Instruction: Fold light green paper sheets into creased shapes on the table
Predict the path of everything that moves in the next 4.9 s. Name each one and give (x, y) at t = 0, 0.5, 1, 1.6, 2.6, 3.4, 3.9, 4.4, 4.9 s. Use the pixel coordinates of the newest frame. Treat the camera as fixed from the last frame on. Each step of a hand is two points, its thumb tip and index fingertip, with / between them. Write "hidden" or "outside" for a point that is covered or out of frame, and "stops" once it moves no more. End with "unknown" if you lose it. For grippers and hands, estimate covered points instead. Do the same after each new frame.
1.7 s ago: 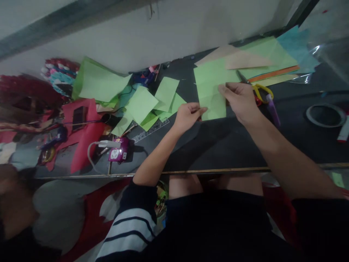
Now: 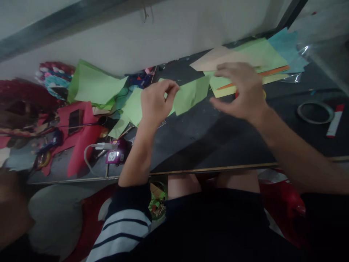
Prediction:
light green paper sheet: (190, 95) (203, 106) (197, 103) (195, 109) (203, 116) (204, 116) (204, 114) stops
left hand: (178, 88)/(177, 92) (200, 109)/(196, 88) (183, 102)/(185, 101) (183, 103)/(184, 103) (200, 130)/(205, 122) (194, 125)/(201, 123) (194, 123)/(201, 121) (196, 125)/(201, 118) (192, 121)/(199, 118)
right hand: (211, 99)/(207, 82) (191, 121)/(191, 92) unknown

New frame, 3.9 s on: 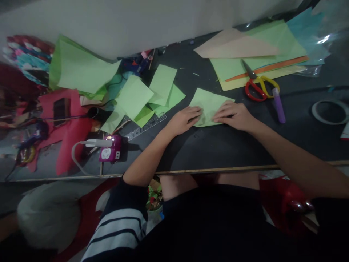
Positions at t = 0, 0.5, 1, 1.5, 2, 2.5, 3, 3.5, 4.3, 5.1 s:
right hand: (211, 120)/(211, 123) (209, 117)/(208, 111) (217, 129)/(216, 125) (209, 114)/(210, 115) (210, 113)/(207, 100) (208, 112)/(205, 102) (209, 113)/(205, 104) (208, 113)/(206, 105) (208, 112)/(206, 105) (206, 115)/(203, 104)

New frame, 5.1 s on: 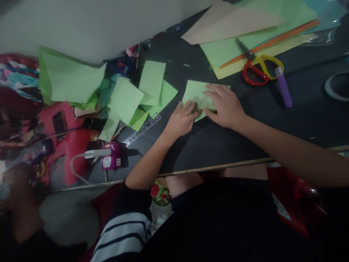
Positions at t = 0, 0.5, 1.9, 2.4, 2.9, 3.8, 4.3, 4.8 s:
left hand: (191, 116)/(200, 113) (191, 115)/(201, 111) (208, 134)/(196, 117) (208, 133)/(198, 116) (209, 133)/(199, 116) (209, 132)/(198, 116) (209, 132)/(198, 115) (200, 131)/(194, 119)
right hand: (203, 109)/(198, 97) (219, 130)/(208, 114) (206, 125)/(196, 117) (200, 105)/(203, 89) (207, 103)/(218, 72) (200, 107)/(212, 64) (209, 102)/(223, 62) (208, 126)/(195, 118)

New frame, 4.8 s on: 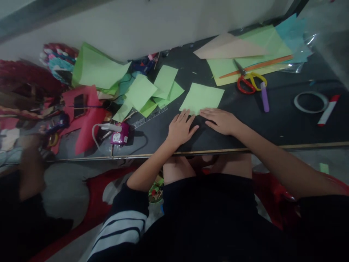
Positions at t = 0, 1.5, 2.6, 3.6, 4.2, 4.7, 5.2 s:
left hand: (197, 125)/(194, 115) (195, 107)/(199, 105) (192, 110)/(202, 112) (193, 110)/(202, 112) (196, 110)/(202, 104) (196, 110)/(202, 104) (197, 112)/(197, 97)
right hand: (204, 122)/(195, 115) (207, 109)/(206, 110) (207, 104)/(203, 96) (204, 103)/(201, 103) (202, 106)/(199, 101) (202, 106)/(198, 101) (202, 105)/(197, 105)

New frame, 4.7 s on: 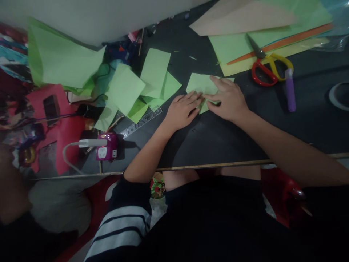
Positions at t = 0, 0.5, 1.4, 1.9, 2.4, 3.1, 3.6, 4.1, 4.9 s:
left hand: (198, 109)/(205, 100) (199, 111)/(199, 92) (199, 111)/(204, 97) (194, 115)/(200, 111) (194, 115)/(202, 108) (193, 115)/(201, 112) (194, 116)/(201, 112) (193, 117)/(202, 112) (194, 108)/(198, 98)
right hand: (205, 102)/(200, 96) (205, 102)/(199, 101) (206, 99)/(198, 99) (203, 106)/(193, 105) (205, 104)/(194, 93) (204, 107)/(191, 99) stops

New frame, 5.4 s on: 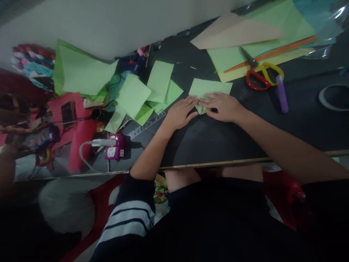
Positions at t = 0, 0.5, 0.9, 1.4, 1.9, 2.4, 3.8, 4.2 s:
left hand: (197, 113)/(198, 98) (199, 117)/(202, 106) (198, 116)/(205, 106) (198, 117)/(205, 111) (197, 117)/(205, 111) (203, 121)/(206, 110) (205, 122)/(205, 104) (205, 123)/(203, 103)
right hand: (203, 109)/(193, 105) (205, 108)/(204, 91) (206, 102)/(204, 96) (206, 100)/(203, 94) (206, 100)/(206, 99) (208, 104)/(202, 100) (208, 115)/(202, 101) (209, 114)/(202, 102)

